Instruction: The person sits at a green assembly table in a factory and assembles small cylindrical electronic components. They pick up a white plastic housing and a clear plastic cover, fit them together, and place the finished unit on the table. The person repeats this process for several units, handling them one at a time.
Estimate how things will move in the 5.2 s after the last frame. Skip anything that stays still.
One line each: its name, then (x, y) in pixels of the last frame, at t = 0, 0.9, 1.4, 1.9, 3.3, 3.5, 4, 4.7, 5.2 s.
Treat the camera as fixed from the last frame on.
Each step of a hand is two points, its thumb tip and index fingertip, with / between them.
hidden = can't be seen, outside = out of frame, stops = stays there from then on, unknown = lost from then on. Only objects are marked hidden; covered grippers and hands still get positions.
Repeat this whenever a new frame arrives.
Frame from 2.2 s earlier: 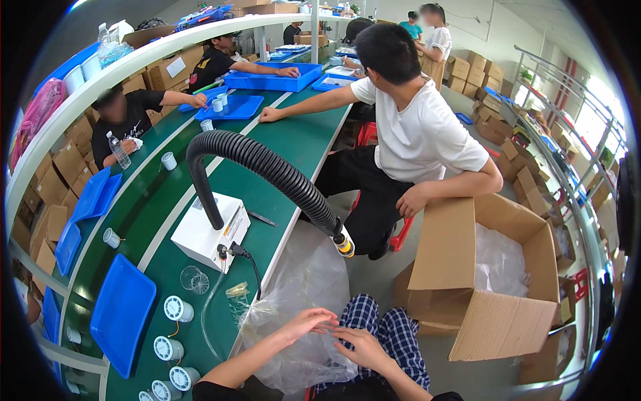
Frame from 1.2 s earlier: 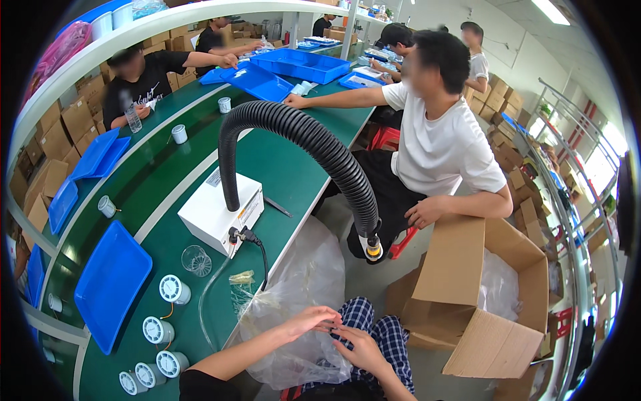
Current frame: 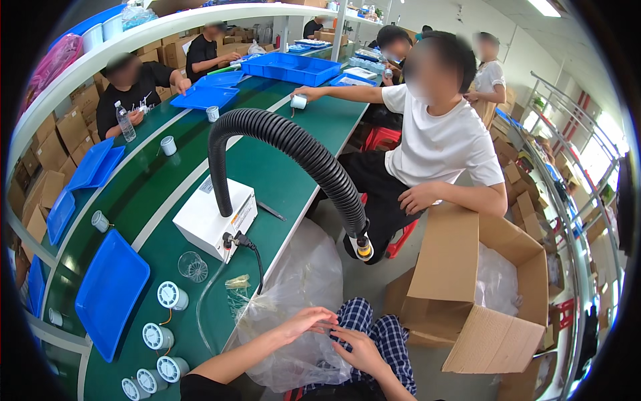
white cylindrical housing with wire: hidden (304, 111) (304, 111) (304, 111) (293, 180) (352, 211) (544, 288) (559, 302) (557, 300)
right hand: (335, 345)/(335, 334) (334, 346)/(334, 335) (336, 337)/(335, 326) (352, 265)/(350, 256) (288, 195)/(289, 175) (343, 229)/(341, 206) (540, 292)/(541, 287) (551, 312)/(548, 307) (548, 308)/(548, 304)

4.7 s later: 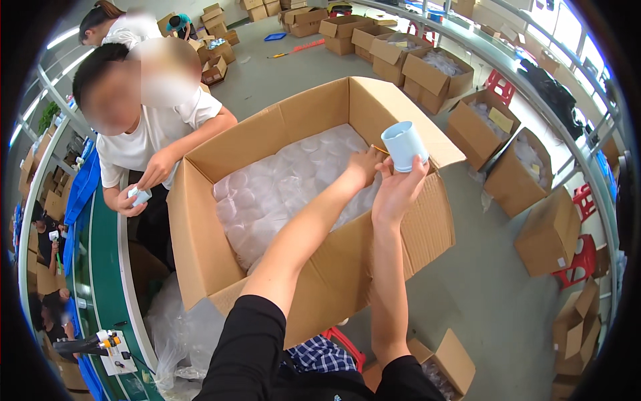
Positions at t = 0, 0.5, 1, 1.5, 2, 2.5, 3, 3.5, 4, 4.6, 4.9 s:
white cylindrical housing with wire: (404, 146) (396, 146) (397, 144) (124, 371) (124, 362) (130, 349) (130, 318) (136, 307) (134, 322) (130, 387) (124, 388)
clear plastic cover: hidden hidden (177, 229) (173, 395) (187, 392) (191, 386) (186, 385) (185, 383) (178, 377) (190, 374) (187, 377)
left hand: (374, 172)/(378, 154) (365, 173)/(373, 153) (158, 243)/(168, 209) outside/(164, 386) (179, 399)/(180, 383) (182, 393)/(184, 378) (177, 391)/(179, 376) (174, 387)/(177, 373) (172, 385)/(168, 366) (183, 378)/(179, 358) (185, 384)/(179, 357)
right hand: (421, 158)/(414, 149) (411, 157)/(409, 145) (413, 151)/(424, 138) (173, 356)/(157, 342) (165, 349)/(150, 337) (165, 340)/(151, 322) (146, 304)/(149, 308) (154, 295)/(138, 302) (158, 309)/(154, 297) (219, 382)/(196, 377) (212, 390)/(178, 362)

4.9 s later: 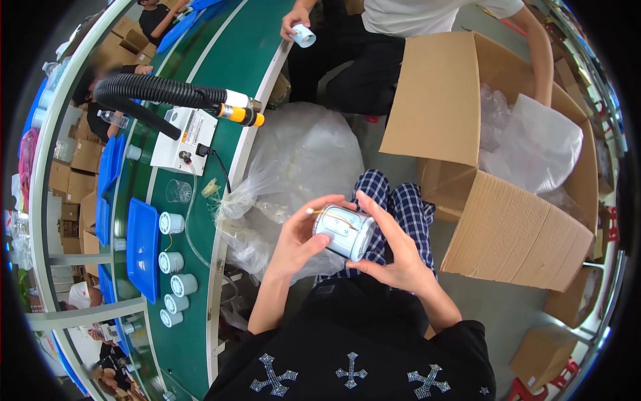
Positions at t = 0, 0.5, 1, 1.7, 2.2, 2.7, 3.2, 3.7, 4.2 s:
white cylindrical housing with wire: (345, 233) (356, 238) (360, 230) (365, 259) (362, 257) (361, 263) (346, 249) (148, 274) (160, 284)
clear plastic cover: (340, 232) (354, 237) (359, 227) (364, 256) (362, 254) (360, 261) (346, 247) (147, 275) (160, 285)
left hand: (333, 241)/(340, 197) (350, 265)/(350, 202) (369, 267)/(340, 206) (360, 290)/(361, 222) (353, 284)/(354, 222) (350, 297)/(348, 226) (339, 279)/(323, 224) (150, 273)/(142, 277) (152, 286)/(147, 287)
right hand: (354, 265)/(365, 208) (366, 271)/(369, 222) (386, 276)/(397, 217) (381, 297)/(383, 218) (381, 286)/(384, 220) (385, 299)/(376, 221) (357, 284)/(355, 217) (351, 247)/(347, 222) (403, 255)/(394, 243)

